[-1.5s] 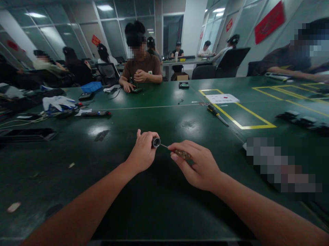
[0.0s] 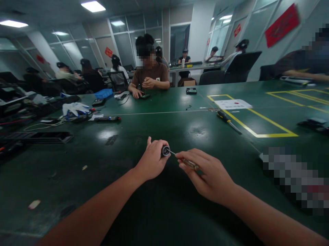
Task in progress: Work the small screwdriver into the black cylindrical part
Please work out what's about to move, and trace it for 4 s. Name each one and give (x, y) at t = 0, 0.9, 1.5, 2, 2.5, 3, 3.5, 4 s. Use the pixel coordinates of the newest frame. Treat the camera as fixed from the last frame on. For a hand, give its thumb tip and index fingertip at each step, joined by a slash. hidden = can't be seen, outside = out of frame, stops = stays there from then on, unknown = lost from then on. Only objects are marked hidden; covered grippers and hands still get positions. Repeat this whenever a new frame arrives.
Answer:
small screwdriver with amber handle: (184, 160) (187, 160) (185, 160) (188, 152) (190, 151) (194, 150) stops
black cylindrical part with silver rim: (166, 151) (165, 150) (166, 149) (165, 147) (164, 152) (170, 157) (168, 157) (151, 142)
left hand: (169, 153)/(169, 150) (168, 151)/(167, 149) (165, 149)/(167, 148) (161, 150)/(166, 147) (162, 155)/(167, 151) (177, 159)/(173, 157) (174, 158)/(169, 158) (158, 140)/(159, 143)
right hand: (184, 166)/(175, 158) (184, 164)/(176, 159) (185, 164)/(176, 160) (187, 155)/(181, 150) (188, 152)/(183, 149) (192, 150)/(187, 147) stops

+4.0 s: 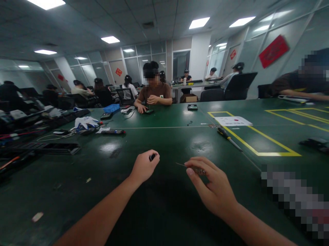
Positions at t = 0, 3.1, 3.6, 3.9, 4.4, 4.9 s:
black cylindrical part with silver rim: hidden hidden hidden (150, 147) (167, 161) (168, 164)
right hand: (189, 169)/(184, 166) (186, 169)/(181, 166) (186, 165)/(181, 159) (188, 163)/(184, 159) (187, 171)/(183, 167) (183, 170)/(179, 167)

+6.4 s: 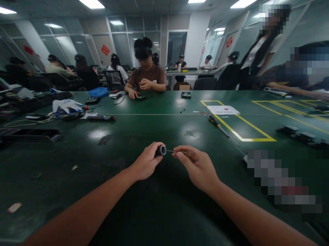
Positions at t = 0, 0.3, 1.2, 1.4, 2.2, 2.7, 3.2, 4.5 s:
small screwdriver with amber handle: (181, 152) (173, 164) (179, 159) (177, 161) (178, 162) (177, 164) (178, 163) (176, 156)
black cylindrical part with silver rim: (162, 150) (159, 153) (157, 152) (158, 155) (159, 156) (159, 156) (159, 156) (155, 151)
left hand: (161, 156)/(166, 147) (164, 159)/(163, 152) (165, 156)/(161, 155) (168, 158)/(163, 158) (169, 158)/(163, 158) (168, 160)/(164, 158) (169, 160)/(164, 159) (163, 153)/(160, 152)
right hand: (177, 153)/(172, 151) (172, 167)/(164, 163) (176, 161)/(171, 159) (173, 163)/(168, 162) (173, 164)/(168, 163) (173, 166)/(168, 163) (173, 166)/(168, 163) (172, 158)/(169, 152)

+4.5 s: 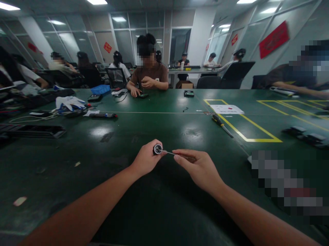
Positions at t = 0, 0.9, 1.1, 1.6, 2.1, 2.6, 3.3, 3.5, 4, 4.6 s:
right hand: (175, 156)/(171, 151) (176, 158)/(173, 156) (176, 159)/(174, 157) (174, 159)/(172, 157) (175, 158)/(172, 157) (174, 159)/(171, 158) (174, 159)/(171, 158) (173, 157)/(171, 157) (175, 155)/(170, 155) (177, 159)/(172, 159)

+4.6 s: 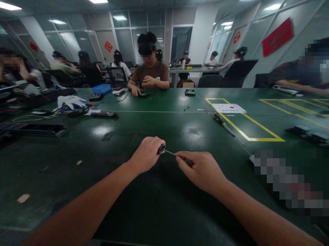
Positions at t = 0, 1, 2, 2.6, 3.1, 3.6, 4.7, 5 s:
right hand: (178, 158)/(173, 158) (176, 157)/(172, 157) (173, 159)/(170, 156) (175, 159)/(170, 156) (177, 157)/(170, 154) stops

